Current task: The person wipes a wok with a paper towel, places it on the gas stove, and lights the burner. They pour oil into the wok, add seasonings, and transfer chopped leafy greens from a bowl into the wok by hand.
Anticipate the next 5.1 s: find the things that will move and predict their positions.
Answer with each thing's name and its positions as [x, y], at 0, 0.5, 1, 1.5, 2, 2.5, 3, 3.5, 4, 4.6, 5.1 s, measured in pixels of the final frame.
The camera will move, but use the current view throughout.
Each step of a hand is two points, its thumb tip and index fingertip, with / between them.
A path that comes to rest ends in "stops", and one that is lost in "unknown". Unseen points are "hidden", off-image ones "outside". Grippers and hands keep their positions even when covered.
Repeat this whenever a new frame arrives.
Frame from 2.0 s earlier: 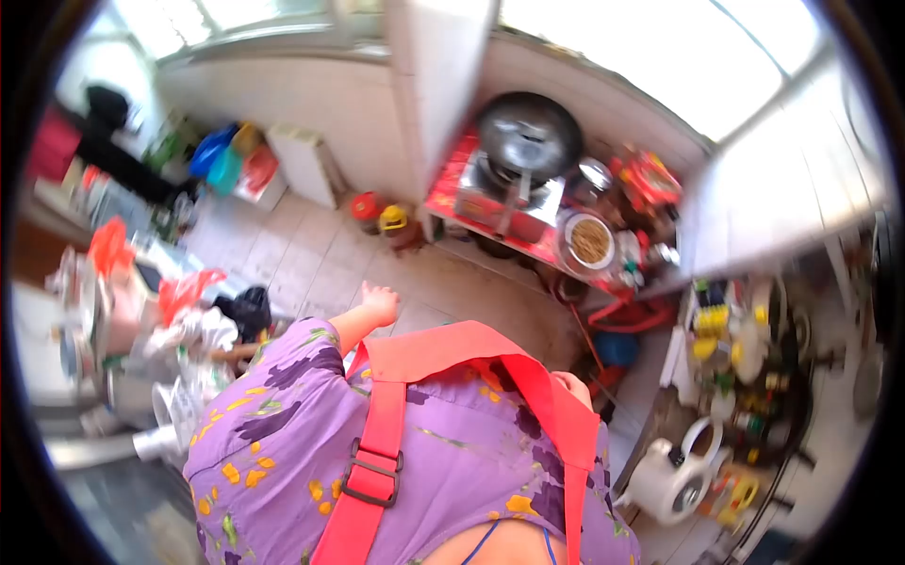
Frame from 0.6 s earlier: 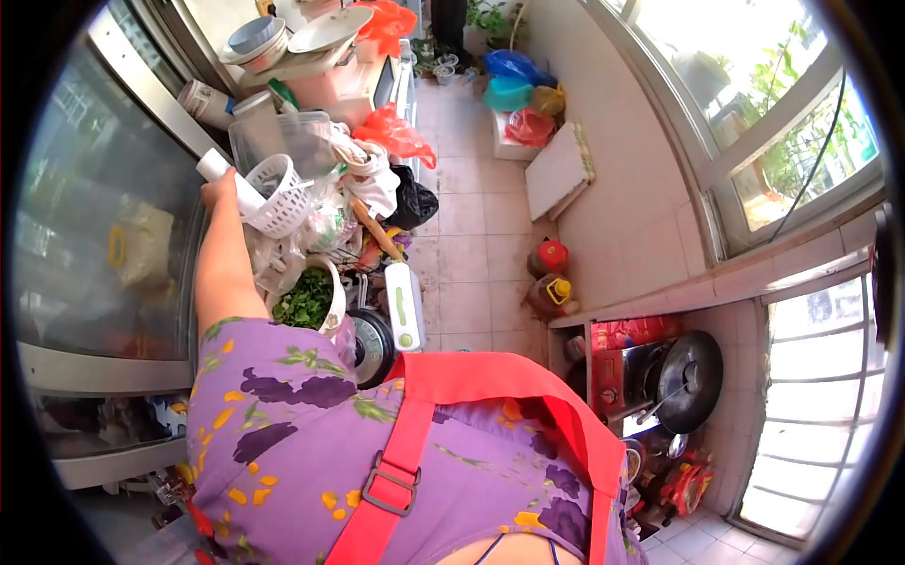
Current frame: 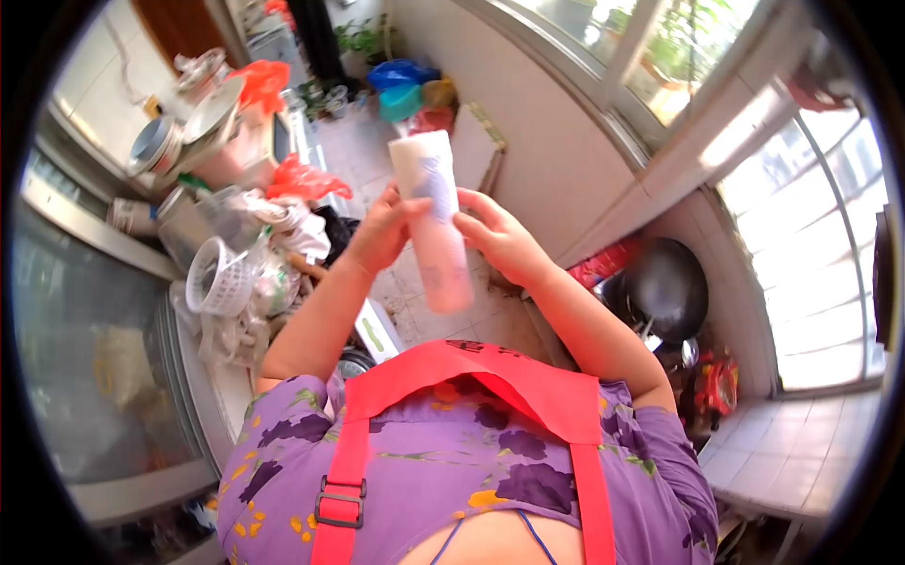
white paper towel roll: [433, 222] [503, 237] [486, 238] [386, 206] [172, 246] [178, 283] [178, 283] hidden hidden hidden hidden
paper towel sheet: hidden [535, 223] [563, 216] [564, 232] [559, 256] [542, 224] [532, 259] [672, 361] [704, 346] [694, 279] [694, 304]
long-handled metal ladle: [655, 314] [655, 314] [655, 314] [655, 314] [655, 314] [655, 314] [655, 314] [655, 314] [687, 296] stops
left hand: [420, 199]/[434, 177] [451, 214]/[523, 206] [482, 207]/[515, 207] [359, 180]/[387, 184] [177, 225]/[156, 248] [201, 233]/[171, 234] [539, 300]/[563, 278] [614, 337]/[611, 330] [641, 342]/[641, 323] [644, 317]/[635, 315] [624, 316]/[615, 311]
right hand: [456, 220]/[457, 194] [566, 188]/[559, 185] [645, 169]/[621, 150] [625, 209]/[615, 204] [605, 213]/[586, 209] [577, 194]/[571, 189] [471, 281]/[473, 256] [673, 352]/[681, 349] [726, 344]/[722, 338] [697, 274]/[699, 264] [680, 291]/[683, 283]

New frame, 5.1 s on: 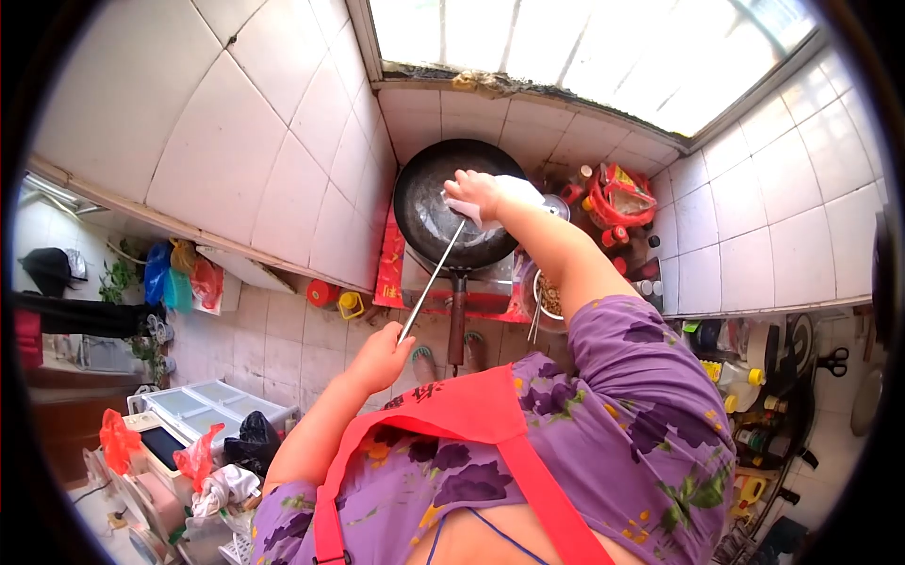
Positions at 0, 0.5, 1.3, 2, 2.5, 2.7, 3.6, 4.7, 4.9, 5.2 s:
paper towel sheet: [488, 199] [477, 180] [490, 191] [488, 215] [481, 227] [488, 215] [438, 229] [416, 207] [422, 246] [473, 265]
long-handled metal ladle: [460, 226] [466, 218] [463, 193] [445, 193] [450, 199] stops
left hand: [412, 339]/[400, 343] [420, 337]/[410, 339] [435, 326]/[434, 335] [453, 333]/[433, 336] [466, 348]/[444, 340] [452, 346]/[431, 340] [443, 348]/[424, 337] stops
right hand: [458, 209]/[453, 197] [464, 157]/[472, 165] [481, 153]/[461, 151] [483, 185]/[486, 179] [485, 227]/[483, 217] [487, 205]/[488, 196] [456, 253]/[434, 243] [419, 210]/[421, 206] [419, 240]/[417, 237] [473, 268]/[470, 267]

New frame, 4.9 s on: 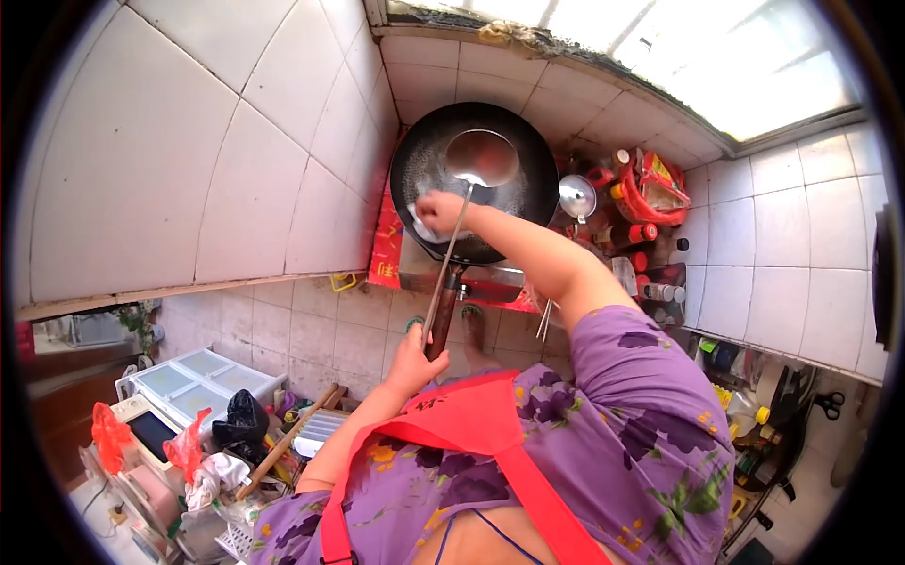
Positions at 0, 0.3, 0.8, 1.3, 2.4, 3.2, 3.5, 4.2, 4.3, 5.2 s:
paper towel sheet: [426, 226] [484, 253] [472, 239] [459, 226] [517, 158] [456, 132] [484, 122] [449, 214] [442, 233] [497, 197]
long-handled metal ladle: [474, 181] [469, 179] [467, 179] [471, 180] [466, 180] [463, 181] [468, 181] [458, 178] stops
right hand: [422, 219]/[420, 215] [484, 257]/[481, 254] [459, 162]/[463, 150] [465, 246]/[459, 232] [519, 163]/[515, 154] [460, 147]/[457, 138] [472, 137]/[481, 125] [441, 176]/[440, 165] [446, 223]/[440, 218] [491, 195]/[477, 185]

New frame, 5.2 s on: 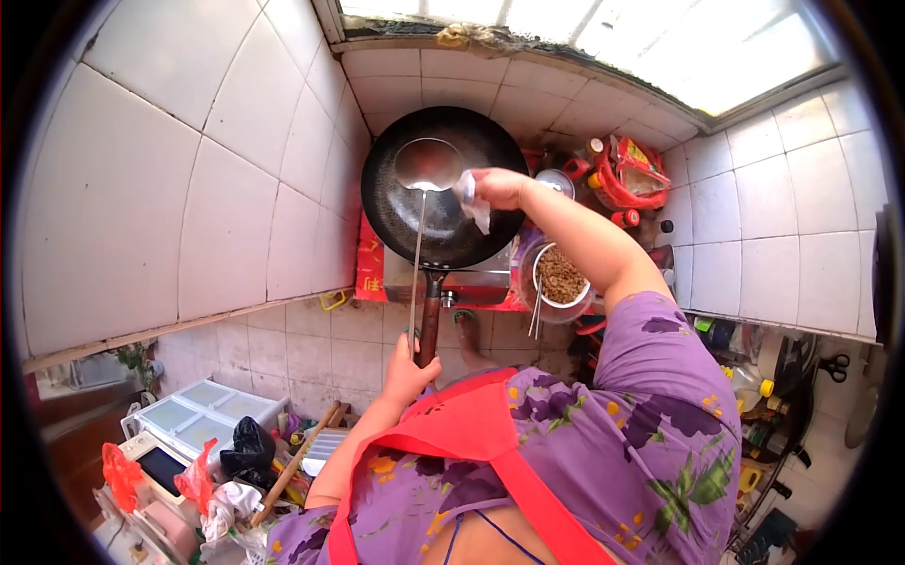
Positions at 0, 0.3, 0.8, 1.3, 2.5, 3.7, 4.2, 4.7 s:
paper towel sheet: [472, 201] [485, 156] [430, 258] [422, 126] [470, 246] hidden hidden hidden
long-handled metal ladle: [426, 186] [425, 187] [427, 187] [430, 186] [434, 187] [457, 219] [456, 205] [459, 214]
left hand: [437, 362]/[416, 351] [437, 360]/[416, 351] [434, 360]/[412, 348] [436, 362]/[416, 344] [435, 361]/[417, 351] [423, 322]/[424, 323] [417, 316]/[423, 322] [448, 344]/[438, 346]
right hand: [466, 200]/[451, 191] [489, 159]/[481, 145] [434, 259]/[428, 250] [425, 139]/[424, 130] [481, 257]/[472, 253] [617, 268]/[613, 258] [545, 343]/[539, 337] [503, 370]/[497, 364]

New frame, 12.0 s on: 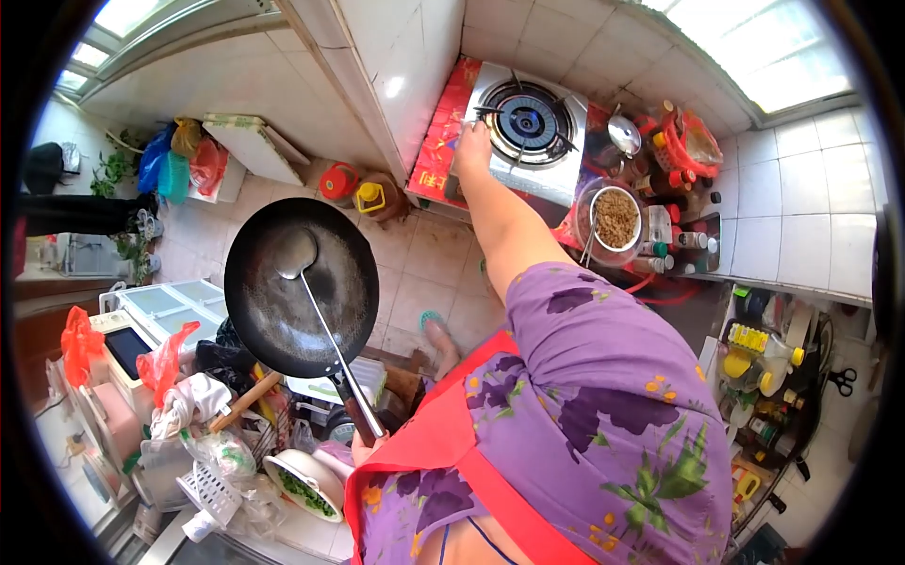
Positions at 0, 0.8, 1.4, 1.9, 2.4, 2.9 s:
paper towel sheet: [458, 143] [460, 182] [552, 195] [543, 204] [573, 201] [566, 202]
long-handled metal ladle: hidden [319, 260] [381, 255] [438, 216] [508, 173] [562, 115]
black wok with wooden handle: hidden [316, 274] [374, 269] [430, 228] [499, 181] [556, 116]
right hand: [465, 136]/[464, 127] [474, 189]/[462, 178] [555, 196]/[549, 185] [550, 221]/[542, 211] [563, 216]/[562, 214] [566, 213]/[565, 205]

